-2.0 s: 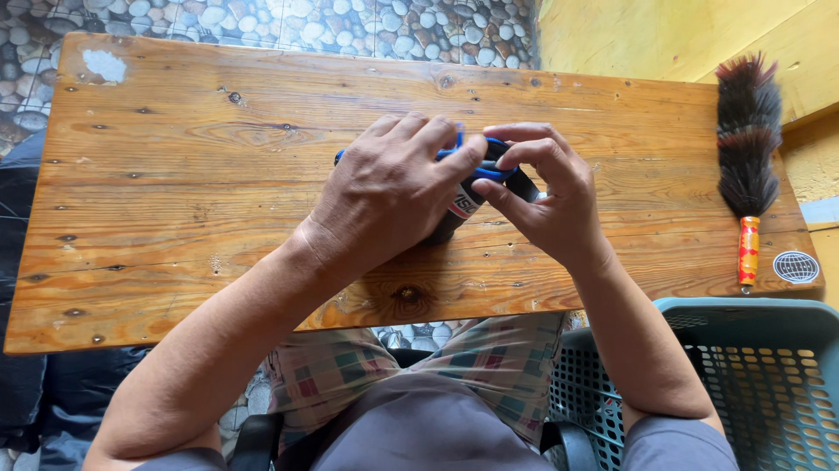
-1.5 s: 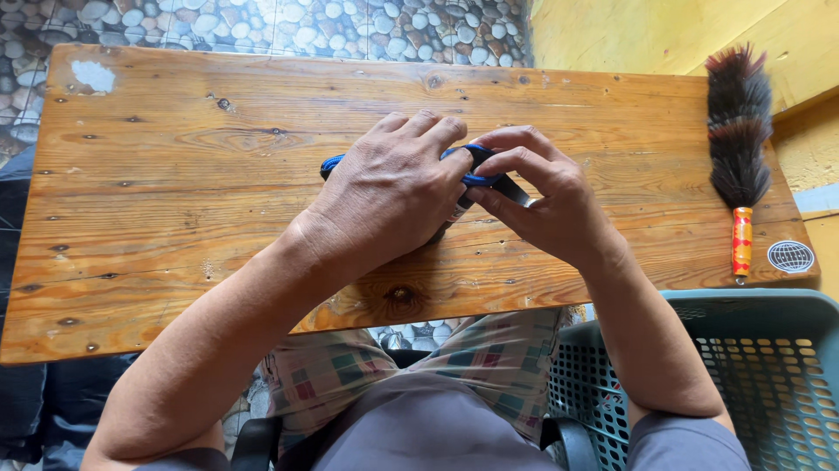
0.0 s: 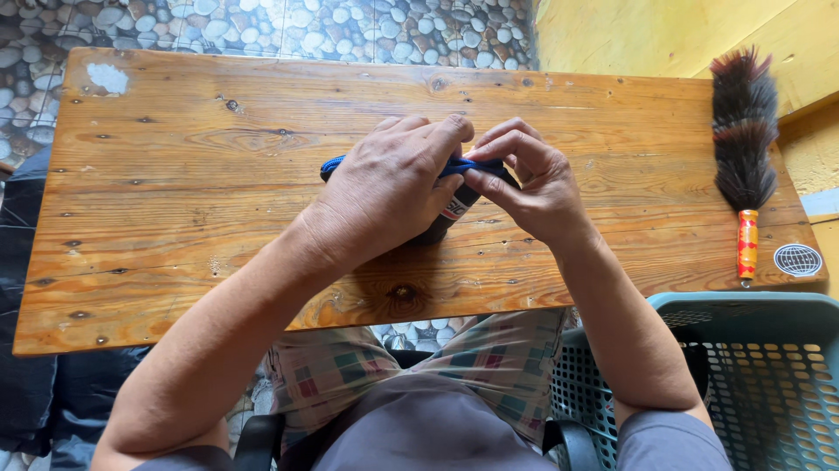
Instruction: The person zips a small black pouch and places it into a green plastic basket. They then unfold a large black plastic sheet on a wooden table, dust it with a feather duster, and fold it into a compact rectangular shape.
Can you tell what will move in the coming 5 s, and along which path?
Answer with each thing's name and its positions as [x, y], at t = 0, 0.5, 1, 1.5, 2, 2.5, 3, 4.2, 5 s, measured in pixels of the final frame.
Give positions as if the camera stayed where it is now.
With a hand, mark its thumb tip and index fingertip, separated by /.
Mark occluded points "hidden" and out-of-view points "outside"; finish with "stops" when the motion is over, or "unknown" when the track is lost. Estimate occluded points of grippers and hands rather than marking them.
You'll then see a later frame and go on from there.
small black zip pouch: [433, 207] [416, 203] [426, 205] [428, 207] [431, 216] [428, 157] [438, 176] [440, 175] [448, 171]
feather duster with orange handle: [745, 154] [745, 154] [745, 154] [745, 154] [745, 154] [745, 154] [745, 154] [512, 146] [526, 91]
left hand: [458, 179]/[460, 147] [425, 165]/[420, 162] [420, 167]/[424, 162] [440, 153]/[446, 155] [458, 139]/[468, 153] [414, 112]/[372, 44] [437, 177]/[415, 129] [375, 142]/[367, 130] [429, 171]/[371, 112]
right hand: [470, 174]/[475, 161] [467, 174]/[473, 163] [467, 175]/[469, 161] [463, 173]/[469, 157] [462, 178]/[473, 161] [497, 128]/[504, 121] [448, 172]/[450, 130] [569, 255]/[558, 213] [512, 173]/[523, 165]

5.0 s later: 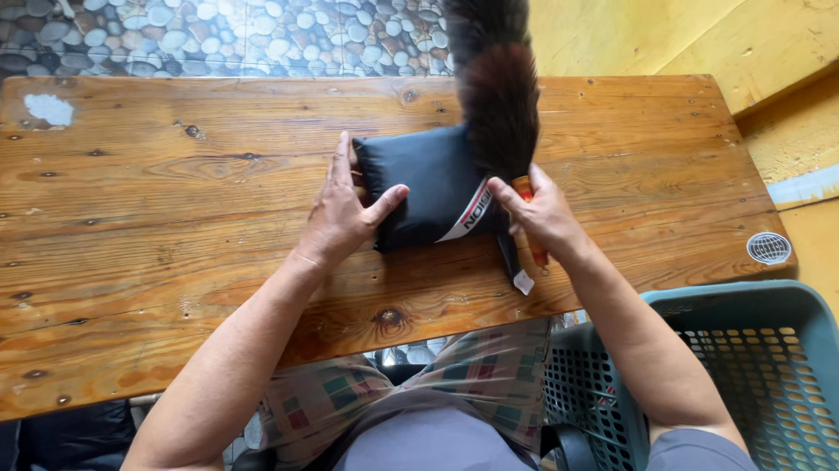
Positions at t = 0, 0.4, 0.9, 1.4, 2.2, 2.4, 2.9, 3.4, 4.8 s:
small black zip pouch: [426, 187] [428, 181] [408, 193] [404, 194] [372, 156] [348, 159] [339, 168] [335, 162] [566, 236]
feather duster with orange handle: [499, 105] [544, 95] [487, 189] [476, 190] [443, 185] [477, 159] [438, 167] [555, 140] [773, 237]
left hand: [406, 189]/[342, 131] [400, 216]/[382, 162] [351, 213]/[383, 207] [351, 211]/[384, 206] [344, 204]/[318, 171] [305, 154]/[297, 154] [279, 141]/[292, 145] [273, 136]/[290, 140] [496, 205]/[491, 213]
right hand: [491, 185]/[501, 175] [508, 203]/[518, 189] [554, 272]/[544, 242] [549, 273]/[535, 241] [529, 278]/[518, 251] [513, 277]/[510, 251] [513, 271]/[503, 232] [587, 224]/[592, 198] [641, 246]/[612, 220]

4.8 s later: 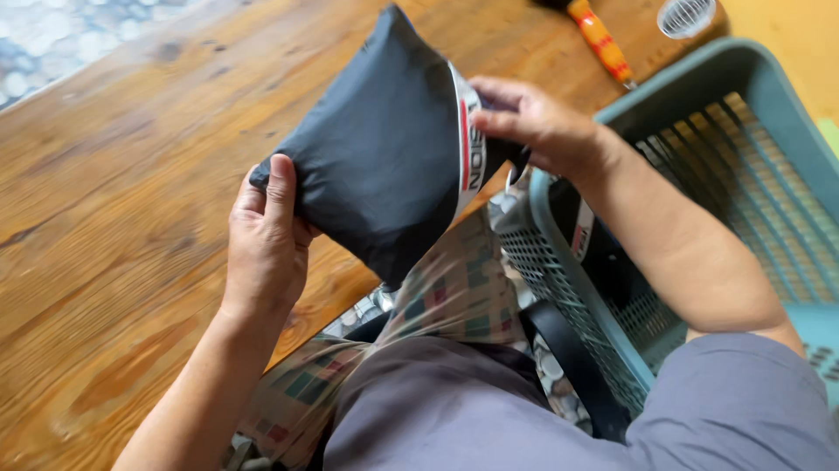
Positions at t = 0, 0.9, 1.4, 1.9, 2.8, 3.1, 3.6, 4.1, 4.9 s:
small black zip pouch: [387, 150] [744, 235] [651, 290] [625, 348] hidden hidden hidden hidden hidden
left hand: [279, 163]/[293, 169] [660, 241]/[648, 218] [657, 264]/[647, 253] [536, 274]/[524, 265] [42, 275]/[18, 251] outside outside outside/[50, 466] outside
right hand: [472, 116]/[445, 93] [698, 260]/[676, 231] [617, 295]/[625, 282] [687, 224]/[713, 243] [124, 294]/[104, 263] [43, 377]/[13, 350] outside outside outside

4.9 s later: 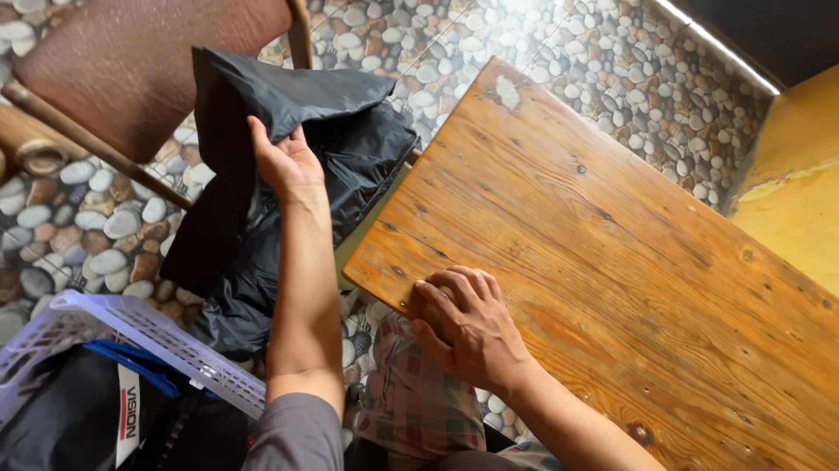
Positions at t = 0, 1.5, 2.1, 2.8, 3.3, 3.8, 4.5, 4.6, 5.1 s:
feather duster with orange handle: outside outside outside outside outside outside [752, 392] [767, 366] outside
large black plastic sheet: [249, 131] [676, 132] [675, 297] [695, 304] [685, 311] outside outside outside outside
left hand: [252, 117]/[260, 105] [691, 204]/[661, 130] [605, 268]/[587, 264] [564, 198]/[546, 149] [547, 190]/[528, 143] [546, 187]/[531, 143] [544, 194]/[534, 149] [542, 193]/[532, 147] [550, 186]/[573, 140]
right hand: [416, 322]/[417, 284] outside [730, 383]/[764, 333] [830, 390]/outside outside outside outside/[709, 435] outside/[727, 421] outside

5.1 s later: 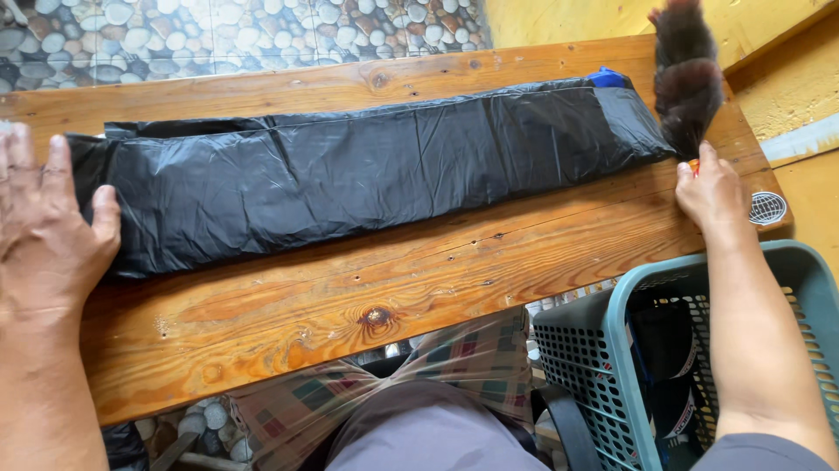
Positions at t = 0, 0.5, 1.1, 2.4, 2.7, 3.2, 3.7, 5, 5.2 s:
feather duster with orange handle: [687, 89] [675, 100] [675, 100] [675, 100] [675, 100] [675, 100] hidden [516, 251] [396, 292]
large black plastic sheet: [374, 167] [366, 171] [362, 168] [382, 179] [380, 181] [385, 181] [385, 174] [365, 181] [374, 181]
left hand: [104, 192]/[57, 139] [188, 173]/[172, 129] [213, 171]/[193, 124] [259, 257]/[210, 179] [211, 238]/[173, 180] [157, 226]/[114, 185] [140, 239]/[104, 187] [177, 241]/[139, 202] [177, 240]/[139, 203]
right hand: [685, 165]/[704, 146] [570, 116]/[563, 66] [546, 118]/[548, 91] [541, 186]/[558, 126] [585, 166]/[605, 133] [709, 168]/[705, 162] unknown

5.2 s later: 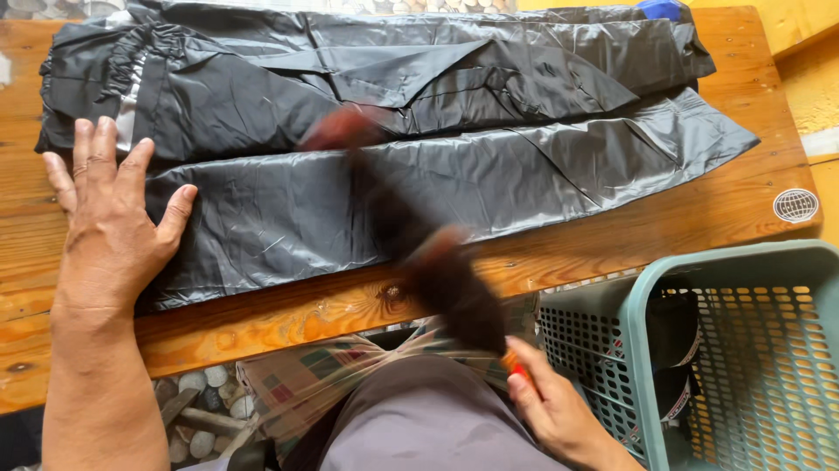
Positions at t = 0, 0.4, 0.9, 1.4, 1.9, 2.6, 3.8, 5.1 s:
feather duster with orange handle: [430, 259] [662, 226] [618, 215] [528, 202] [514, 226] [496, 191] [501, 167] [783, 200]
left hand: [190, 191]/[149, 147] [189, 194]/[149, 148] [170, 181]/[147, 147] [171, 178]/[130, 134] [226, 122]/[245, 32] [242, 236]/[243, 224] [256, 260]/[216, 246] [353, 88]/[333, 37]
right hand: [518, 380]/[515, 338] [588, 336]/[581, 329] [551, 331]/[555, 320] [544, 319]/[544, 301] [553, 330]/[541, 312] [566, 296]/[563, 268] [561, 272]/[552, 262] [655, 284]/[639, 281]

